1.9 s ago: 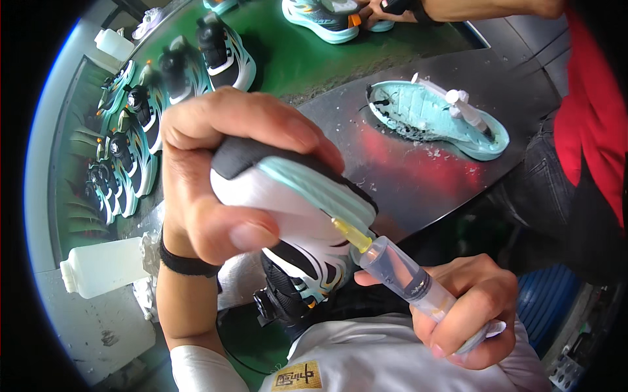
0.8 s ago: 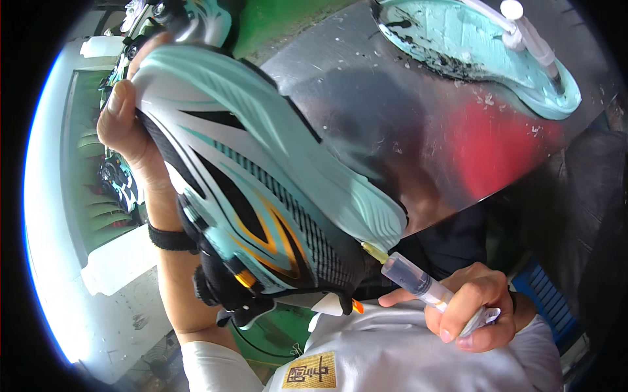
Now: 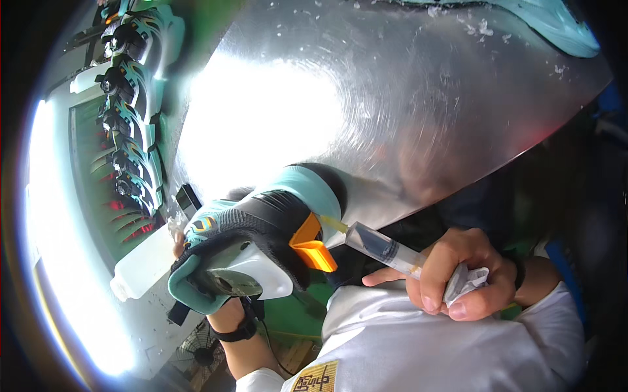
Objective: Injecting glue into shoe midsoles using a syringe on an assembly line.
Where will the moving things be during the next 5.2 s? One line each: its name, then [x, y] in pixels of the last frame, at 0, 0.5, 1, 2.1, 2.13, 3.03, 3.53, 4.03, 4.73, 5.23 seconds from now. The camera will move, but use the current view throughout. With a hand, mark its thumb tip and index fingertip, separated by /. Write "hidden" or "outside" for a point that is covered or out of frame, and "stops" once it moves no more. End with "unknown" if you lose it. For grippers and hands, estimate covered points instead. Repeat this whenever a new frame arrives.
glue syringe with yellow needle: [391, 253] [400, 260] [413, 253] [467, 335] [469, 335] [510, 328] [481, 312] [496, 305] [522, 40] [519, 37]
teal, black and white sneaker: [257, 235] [281, 249] [283, 224] [311, 189] [312, 186] [371, 151] [363, 119] [339, 93] outside outside
left hand: [196, 229]/[224, 189] [254, 311]/[259, 274] [308, 331]/[316, 275] [354, 327]/[407, 230] [356, 326]/[410, 226] [465, 310]/[530, 153] [470, 218]/[529, 106] [457, 171]/[507, 77] outside outside
right hand: [453, 310]/[438, 305] [464, 316]/[438, 313] [469, 327]/[461, 313] outside outside outside [453, 349]/[461, 355] [468, 360]/[471, 361] [523, 150]/[523, 112] [518, 135]/[517, 100]

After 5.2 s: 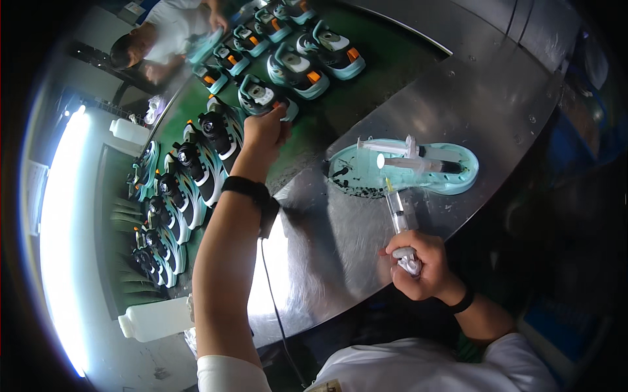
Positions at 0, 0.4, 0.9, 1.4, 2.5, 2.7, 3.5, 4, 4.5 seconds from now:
glue syringe with yellow needle: [399, 218] [402, 220] [414, 229] [383, 331] [355, 332] [350, 326] [387, 332] [379, 315] [376, 321]
teal, black and white sneaker: [265, 98] [266, 159] [297, 241] [294, 291] [280, 289] [273, 284] [285, 291] [278, 315] [269, 321]
left hand: [283, 105]/[284, 113] [232, 178]/[237, 187] [227, 205]/[240, 211] [276, 281]/[258, 236] [238, 322]/[243, 253] [209, 291]/[234, 233] [187, 221]/[210, 200] [219, 298]/[236, 282] [252, 346]/[238, 330]
right hand: [397, 266]/[391, 252] [400, 265]/[395, 252] [416, 266]/[413, 258] [405, 391]/[389, 386] [378, 378]/[368, 377] [375, 371]/[358, 367] [417, 359]/[408, 358] [417, 338]/[402, 338] [411, 345]/[396, 343]

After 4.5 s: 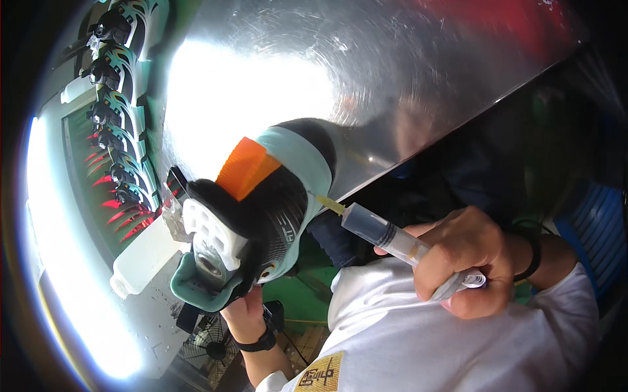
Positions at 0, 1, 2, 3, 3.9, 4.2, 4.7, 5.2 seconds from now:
glue syringe with yellow needle: [391, 238] [558, 5] [433, 181] [473, 294] [533, 315] [549, 303] [527, 301] [516, 291]
teal, black and white sneaker: [255, 216] [269, 170] [277, 166] [277, 157] [435, 103] [529, 83] [498, 22] outside
left hand: [226, 267]/[212, 244] [301, 303]/[313, 233] [312, 301]/[321, 228] [333, 300]/[357, 218] [515, 290]/[523, 113] [543, 301]/[583, 114] [603, 192]/[560, 62] [570, 115]/[574, 47]
right hand: [452, 297]/[426, 295] [613, 142]/[587, 66] [510, 327]/[482, 296] [503, 366]/[492, 369] outside/[524, 387] [526, 391]/[533, 382] [487, 372]/[506, 368] [481, 340]/[490, 345]

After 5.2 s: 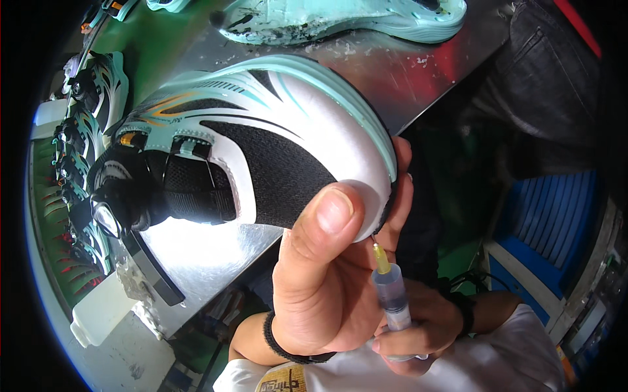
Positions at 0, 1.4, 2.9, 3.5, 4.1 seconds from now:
glue syringe with yellow needle: [394, 304] [359, 78] [327, 350] [301, 391] [290, 265]
teal, black and white sneaker: [245, 152] [124, 43] stops
teal, black and white sneaker: hidden outside [61, 295] [65, 290] [97, 210]
left hand: [277, 195]/[347, 127] outside unknown
right hand: [381, 349]/[378, 347] [356, 169]/[351, 134] outside unknown

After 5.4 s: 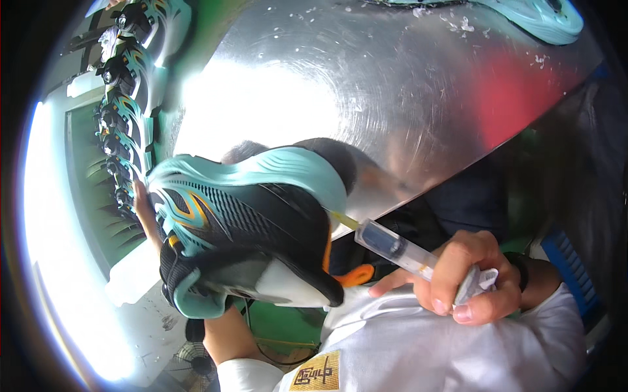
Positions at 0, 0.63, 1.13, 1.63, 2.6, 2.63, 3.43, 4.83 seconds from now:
glue syringe with yellow needle: [400, 252] [387, 251] [403, 250] [418, 288] [484, 332] [486, 330] [511, 315] [493, 44]
teal, black and white sneaker: [250, 225] [253, 234] [265, 229] [272, 197] [338, 178] [342, 175] [392, 125] outside
left hand: [158, 212]/[176, 187] [210, 268]/[216, 243] [272, 318]/[281, 278] [306, 322]/[326, 259] [376, 309]/[425, 196] [384, 313]/[434, 195] [517, 245]/[512, 111] outside
right hand: [462, 309]/[442, 310] [443, 297]/[436, 302] [455, 311]/[444, 311] [456, 346]/[444, 347] [488, 387]/[483, 390] [488, 387]/[484, 389] [494, 387]/[496, 384] [501, 157]/[501, 126]

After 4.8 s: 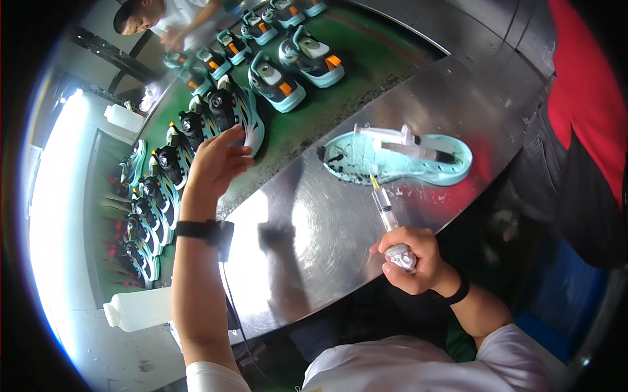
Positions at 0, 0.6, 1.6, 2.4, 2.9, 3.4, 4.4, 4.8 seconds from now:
glue syringe with yellow needle: [387, 211] [377, 208] [427, 209] [366, 315] [374, 303] [356, 277] [396, 285] [371, 294]
teal, black and white sneaker: [276, 83] [269, 90] [290, 222] [253, 288] [258, 250] [267, 223] [269, 275] [254, 306]
left hand: [238, 124]/[244, 133] [267, 99]/[270, 102] [273, 151]/[271, 160] [281, 315]/[289, 248] [251, 291]/[268, 214] [207, 227]/[243, 165] [176, 216]/[178, 210] [202, 297]/[190, 285]
right hand: [391, 264]/[386, 250] [391, 260]/[383, 242] [434, 252]/[428, 239] [394, 383]/[380, 377] [394, 355]/[390, 352] [381, 322]/[372, 315] [429, 310]/[421, 308] [406, 321]/[395, 316]

